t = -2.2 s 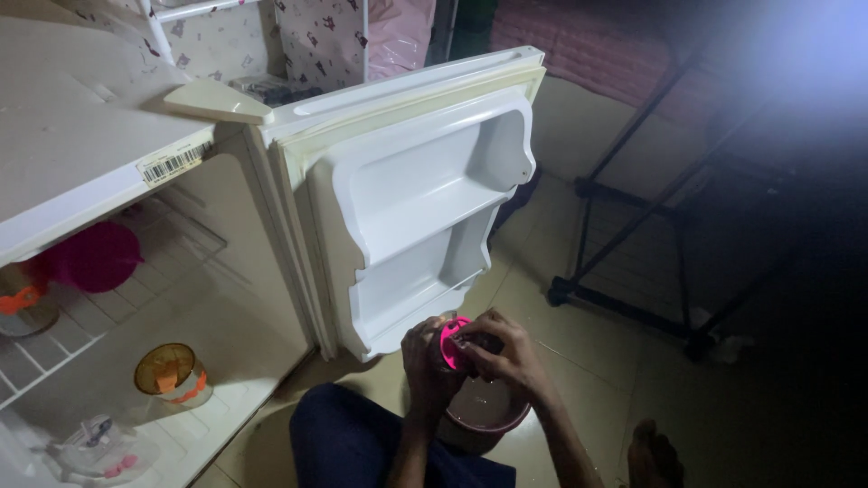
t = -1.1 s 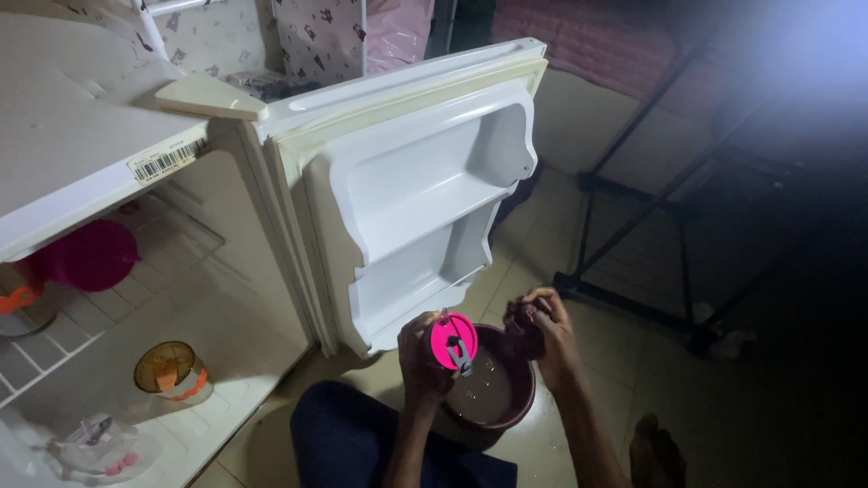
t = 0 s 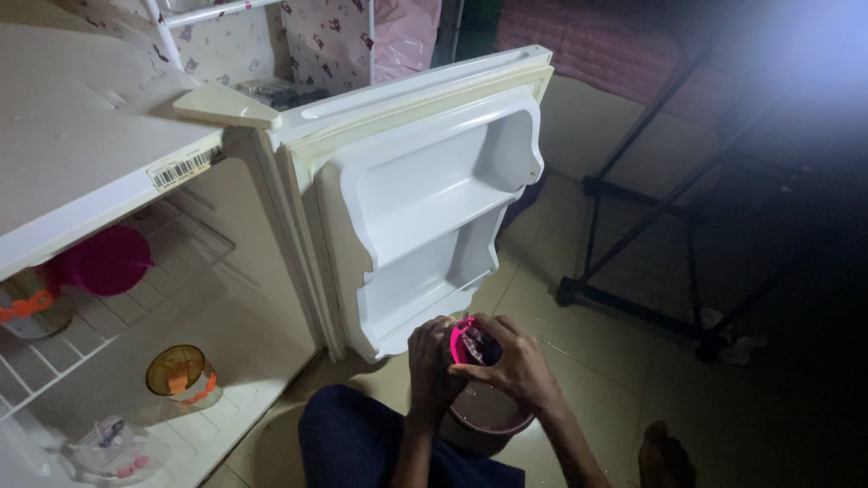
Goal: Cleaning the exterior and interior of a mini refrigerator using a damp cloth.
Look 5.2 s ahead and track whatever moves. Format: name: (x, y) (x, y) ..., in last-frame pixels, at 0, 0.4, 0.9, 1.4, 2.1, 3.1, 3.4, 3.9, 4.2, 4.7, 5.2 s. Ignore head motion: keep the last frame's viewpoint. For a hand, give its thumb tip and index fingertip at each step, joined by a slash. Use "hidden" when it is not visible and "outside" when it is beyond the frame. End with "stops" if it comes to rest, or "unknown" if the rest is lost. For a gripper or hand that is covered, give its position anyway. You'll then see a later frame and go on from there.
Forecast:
dark translucent cup: (443, 357) (433, 349) (435, 348) (436, 350) (431, 348) (422, 355) stops
bright pink cup lid: (467, 344) (446, 337) (453, 335) (455, 337) (448, 336) (433, 337) stops
dark maroon cloth: (483, 348) (503, 373) (485, 391) (490, 388) (495, 389) (475, 386) (473, 386) (467, 369) (464, 370) stops
left hand: (475, 356)/(450, 323) (448, 343)/(422, 320) (441, 336)/(426, 313) (452, 344)/(428, 316) (451, 339)/(421, 315) (450, 343)/(414, 319) (449, 347)/(411, 322) (438, 344)/(407, 321) stops
right hand: (458, 375)/(471, 317) (482, 354)/(477, 349) (463, 351)/(465, 366) (470, 347)/(468, 362) (474, 342)/(468, 355) (450, 355)/(458, 369) (450, 353)/(453, 364) (444, 355)/(445, 340) (435, 363)/(441, 346) stops

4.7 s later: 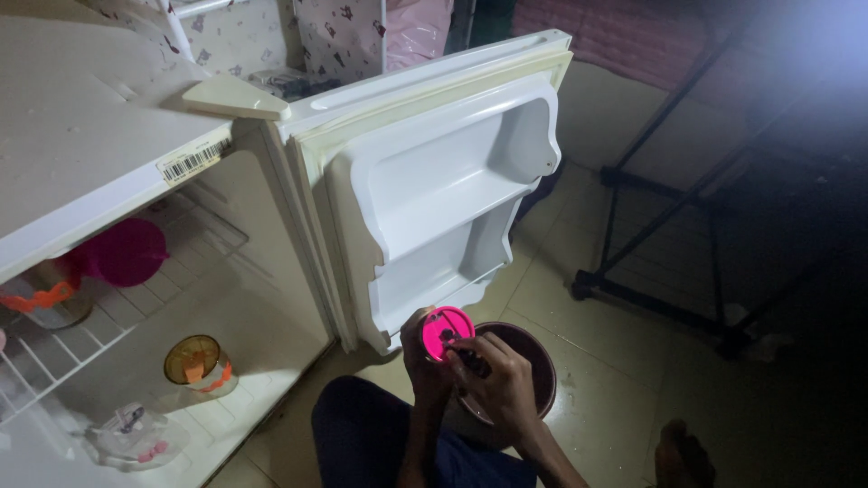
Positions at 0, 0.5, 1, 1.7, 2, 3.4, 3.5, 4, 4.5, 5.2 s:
dark translucent cup: (434, 351) (433, 350) (434, 351) (430, 350) (432, 347) (463, 348) (462, 349) (474, 358) (479, 361) (465, 350)
bright pink cup lid: (448, 335) (447, 334) (447, 335) (443, 332) (445, 330) (484, 344) (484, 344) (494, 356) (501, 362) (486, 345)
dark maroon cloth: (477, 366) (476, 365) (474, 365) (489, 374) (507, 358) (502, 356) (501, 357) hidden hidden (506, 357)
left hand: (450, 340)/(427, 316) (451, 341)/(425, 315) (448, 340)/(423, 316) (462, 347)/(421, 316) (465, 349)/(422, 314) (485, 354)/(461, 321) (482, 353)/(459, 322) (491, 361)/(477, 334) (491, 364)/(485, 336) (490, 364)/(461, 322)
right hand: (450, 359)/(454, 343) (449, 356)/(455, 341) (448, 357)/(456, 343) (467, 378)/(459, 337) (479, 353)/(476, 325) (465, 378)/(478, 319) (465, 377)/(484, 321) (473, 386)/(489, 332) (478, 389)/(492, 338) (471, 382)/(490, 315)

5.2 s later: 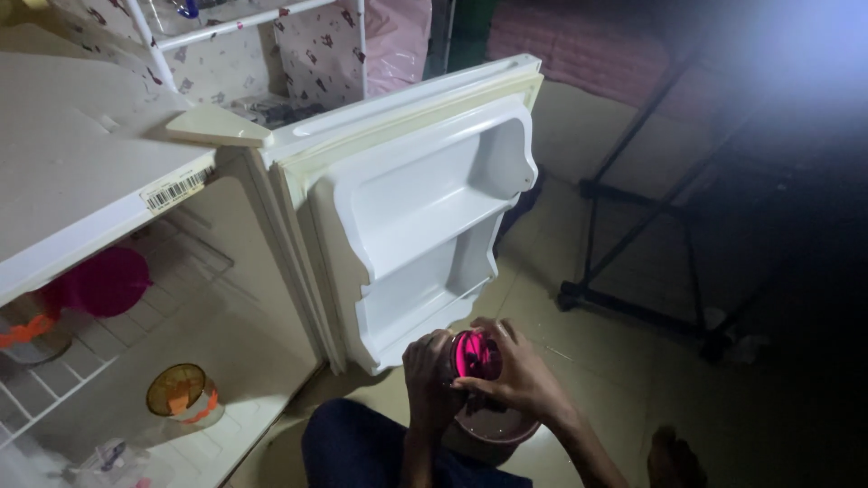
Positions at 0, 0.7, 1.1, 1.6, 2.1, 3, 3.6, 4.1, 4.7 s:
bright pink cup lid: (471, 355) (466, 345) (472, 343) (482, 342) (486, 345) (493, 343) (474, 360) stops
dark maroon cloth: (490, 366) (488, 364) (493, 364) (506, 368) (512, 377) (522, 376) (495, 386) (495, 379) (485, 393)
left hand: (475, 374)/(445, 333) (468, 364)/(447, 332) (472, 370)/(452, 338) (465, 369)/(460, 343) (491, 375)/(454, 337) (475, 372)/(458, 349) (433, 355)/(424, 328) (437, 356)/(429, 332) (433, 354)/(434, 331)
right hand: (457, 393)/(473, 325) (452, 385)/(470, 313) (466, 375)/(474, 317) (485, 372)/(482, 316) (496, 365)/(482, 326) (507, 361)/(491, 322) (467, 401)/(466, 333) (473, 399)/(457, 339) (462, 401)/(459, 333)

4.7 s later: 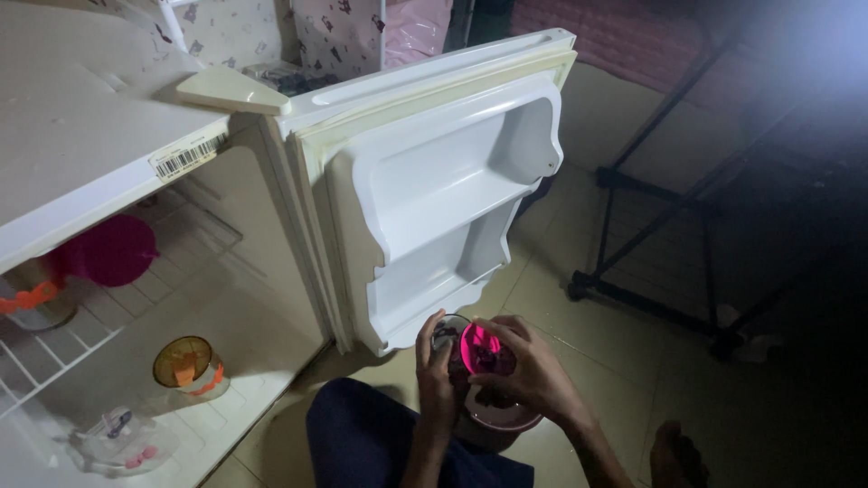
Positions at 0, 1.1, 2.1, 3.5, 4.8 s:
dark translucent cup: (450, 344) (462, 359) (463, 366) (451, 377) (264, 366)
bright pink cup lid: (481, 348) (477, 347) (474, 349) (457, 353) (260, 344)
dark maroon cloth: (498, 382) (497, 389) (501, 372) (490, 373) (414, 423)
left hand: (445, 341)/(446, 317) (496, 365)/(453, 311) (492, 360)/(464, 322) (476, 370)/(440, 317) (301, 359)/(255, 326)
right hand: (474, 389)/(473, 321) (470, 381)/(477, 327) (485, 350)/(482, 327) (479, 354)/(468, 333) (415, 400)/(411, 391)

